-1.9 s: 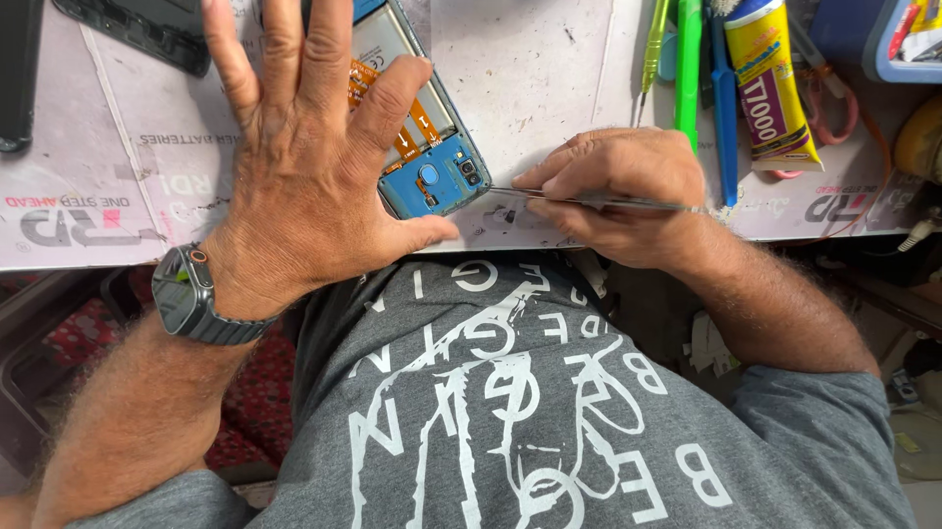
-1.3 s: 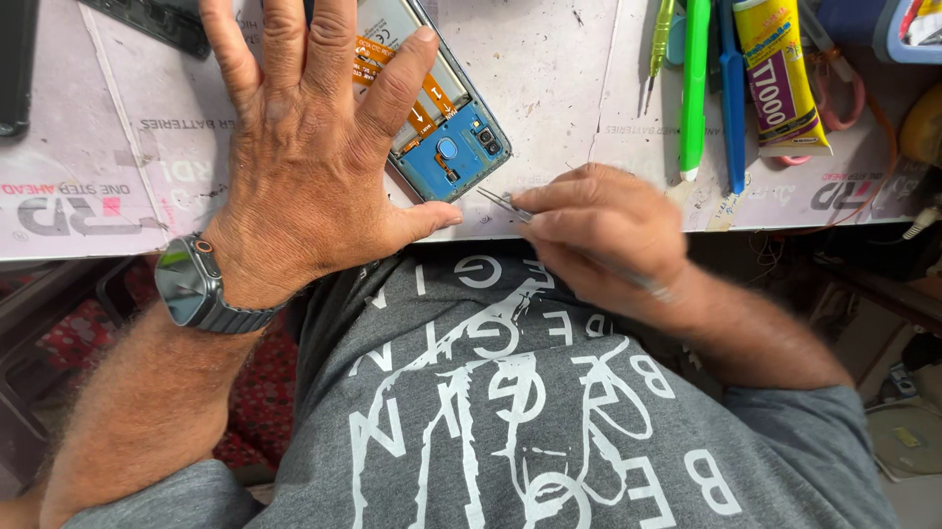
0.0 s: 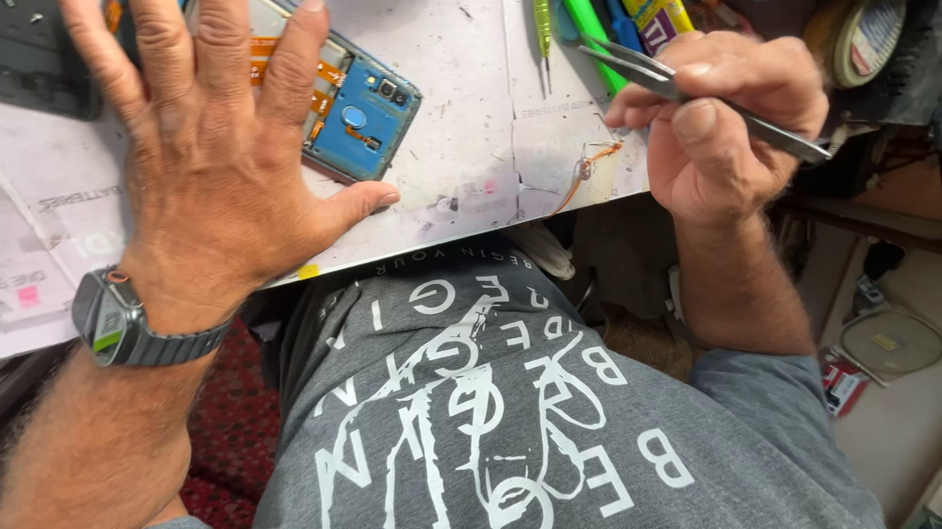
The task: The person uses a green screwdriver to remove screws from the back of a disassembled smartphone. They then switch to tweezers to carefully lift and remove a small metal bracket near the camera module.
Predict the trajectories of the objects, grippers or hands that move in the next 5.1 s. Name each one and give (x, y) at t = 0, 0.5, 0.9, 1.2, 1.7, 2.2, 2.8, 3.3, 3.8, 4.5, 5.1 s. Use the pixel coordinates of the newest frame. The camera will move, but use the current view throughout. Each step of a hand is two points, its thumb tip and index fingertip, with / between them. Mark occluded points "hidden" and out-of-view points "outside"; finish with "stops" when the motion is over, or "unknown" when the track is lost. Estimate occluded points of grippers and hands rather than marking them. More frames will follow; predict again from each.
opened blue smartphone: (305, 85) (325, 85) (316, 85) (314, 84) (316, 85) (323, 82) (321, 84) (321, 76) (322, 75) (314, 73) (321, 75)
metal tweezers: (704, 98) (499, 216) (494, 224) (516, 190) (516, 187) (536, 198) (513, 165) (466, 169) (481, 139) (485, 128) (492, 132)
left hand: (386, 193)/(317, 1) (408, 206)/(341, 24) (406, 208)/(338, 25) (408, 210)/(340, 28) (410, 214)/(345, 32) (411, 211)/(346, 28) (412, 207)/(338, 27) (413, 199)/(345, 26) (412, 198)/(344, 20) (413, 197)/(346, 18) (412, 201)/(350, 27)
right hand: (680, 97)/(680, 78) (476, 209)/(466, 194) (492, 191)/(473, 182) (492, 172)/(483, 160) (497, 171)/(494, 164) (511, 187)/(511, 175) (535, 184)/(514, 148) (489, 174)/(477, 157) (501, 152)/(489, 133) (503, 146)/(494, 128) (509, 139)/(500, 121)

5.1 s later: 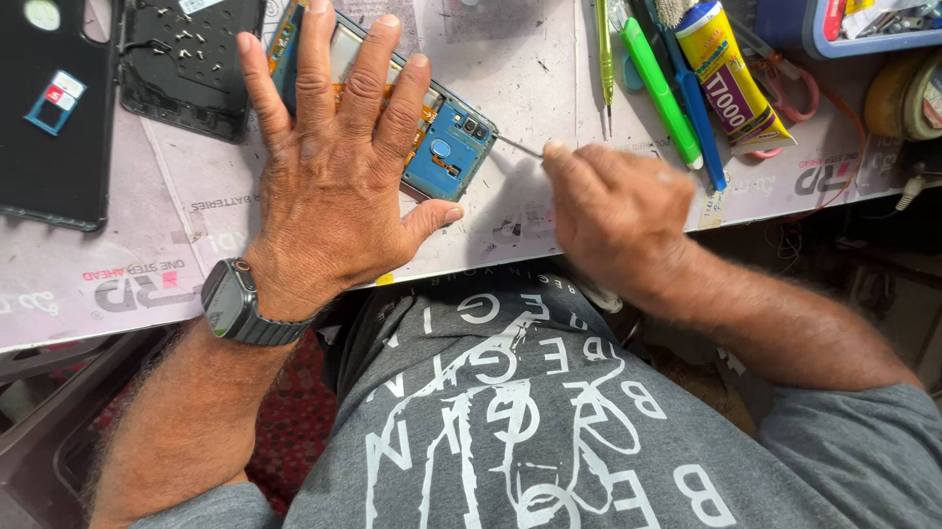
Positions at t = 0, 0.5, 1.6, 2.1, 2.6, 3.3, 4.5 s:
opened blue smartphone: (390, 103) (387, 105) (390, 103) (396, 126) (408, 131) (412, 136) (412, 141)
metal tweezers: (540, 156) (533, 156) (531, 159) (531, 159) (500, 202) hidden (509, 199)
left hand: (462, 217)/(418, 62) (464, 217)/(417, 62) (459, 219)/(417, 66) (437, 244)/(443, 103) (431, 218)/(436, 91) (423, 222)/(444, 95) (433, 247)/(445, 102)
right hand: (556, 163)/(548, 146) (545, 167)/(547, 159) (546, 170)/(538, 161) (542, 170)/(541, 154) (550, 216)/(504, 190) (520, 201)/(494, 188) (539, 191)/(514, 184)

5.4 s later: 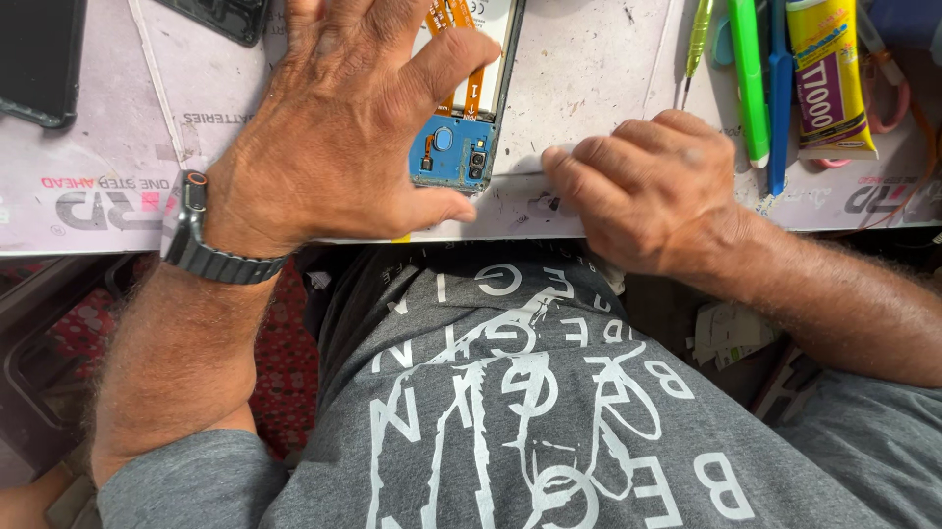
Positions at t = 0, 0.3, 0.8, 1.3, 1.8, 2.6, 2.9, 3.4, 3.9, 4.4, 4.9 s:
opened blue smartphone: (465, 79) (457, 75) stops
metal tweezers: (537, 172) (528, 172) (531, 152) (525, 168) (525, 164) (528, 153) (521, 169) (519, 175) (517, 180) (516, 180) (524, 169)
left hand: (461, 180)/(485, 53) (462, 183)/(494, 28) (452, 196)/(509, 4) (452, 200)/(502, 10) (449, 200)/(504, 15) (449, 199)/(504, 16) (446, 197)/(500, 13) (448, 204)/(497, 17) (448, 199)/(501, 12) stops
right hand: (562, 165)/(552, 155) (558, 171)/(540, 158) (563, 158)/(542, 137) (560, 169)/(539, 154) (553, 165)/(538, 149) (555, 153)/(539, 136) (548, 169)/(535, 151) (547, 160)/(540, 141) (547, 182)/(533, 165) (543, 178)/(536, 164) (554, 169)/(540, 154)

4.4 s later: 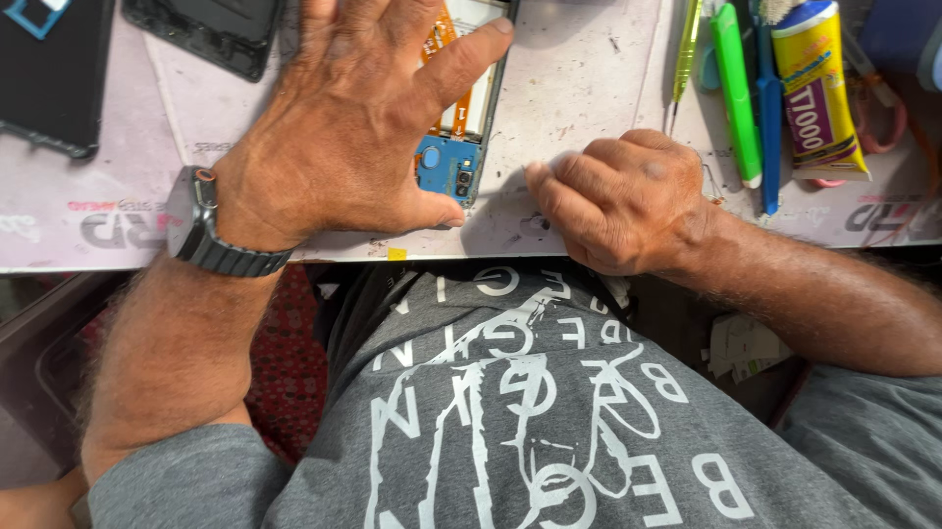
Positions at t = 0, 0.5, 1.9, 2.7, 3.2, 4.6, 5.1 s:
metal tweezers: (521, 190) (530, 179) (529, 169) hidden hidden (535, 163) (531, 181)
right hand: (548, 188)/(540, 175) (559, 179)/(545, 165) (565, 168)/(543, 151) (557, 182)/(537, 164) (547, 180)/(539, 165) (558, 169)/(548, 152) (554, 179)/(544, 170)

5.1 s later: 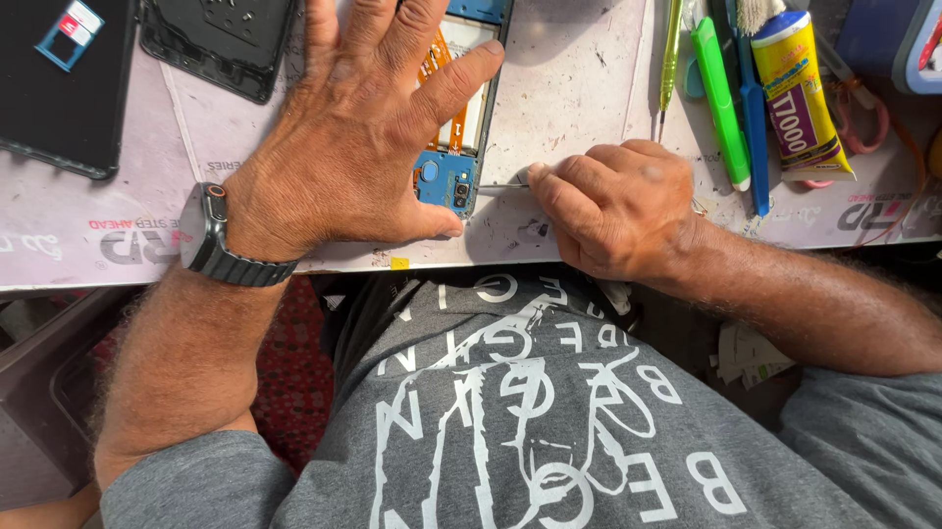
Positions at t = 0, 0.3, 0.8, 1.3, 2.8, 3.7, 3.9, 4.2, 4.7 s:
opened blue smartphone: (452, 106) (447, 107) (449, 107) (460, 90) (454, 88) (473, 101) stops
metal tweezers: (523, 185) (520, 170) (516, 193) (577, 152) (595, 86) stops
left hand: (457, 225)/(494, 60) (458, 225)/(494, 56) (450, 220)/(493, 53) (455, 221)/(501, 32) (462, 232)/(506, 52) (449, 179)/(514, 31) (456, 191)/(518, 35) (462, 219)/(513, 37) (465, 218)/(510, 41)
right hand: (547, 184)/(536, 175) (540, 167)/(537, 155) (537, 186)/(531, 180) (603, 171)/(606, 156) (852, 25)/(818, 9) (506, 220)/(489, 192) (511, 227)/(506, 204) (540, 264)/(540, 248) (493, 228)/(512, 193)

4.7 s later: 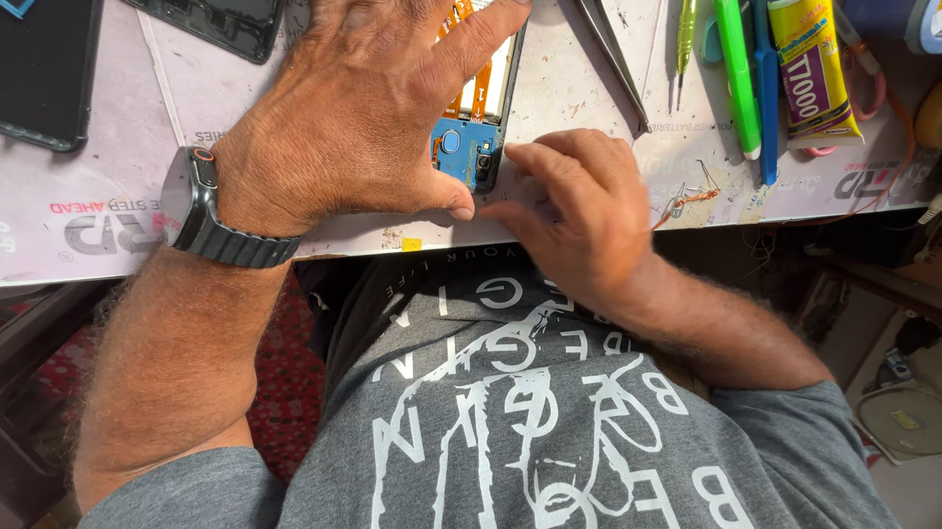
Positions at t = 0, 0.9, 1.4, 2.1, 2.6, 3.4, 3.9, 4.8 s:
left hand: (459, 204)/(514, 11) (459, 198)/(517, 15) (451, 188)/(518, 11) (439, 193)/(516, 12) (441, 199)/(514, 15) (444, 221)/(513, 22) (445, 224)/(514, 31) (445, 226)/(516, 35)
right hand: (490, 213)/(513, 175) (502, 199)/(503, 181) (512, 211)/(510, 196) (479, 211)/(470, 165) (471, 225)/(469, 212) (502, 195)/(509, 142) (502, 198)/(505, 176) (532, 235)/(537, 242)

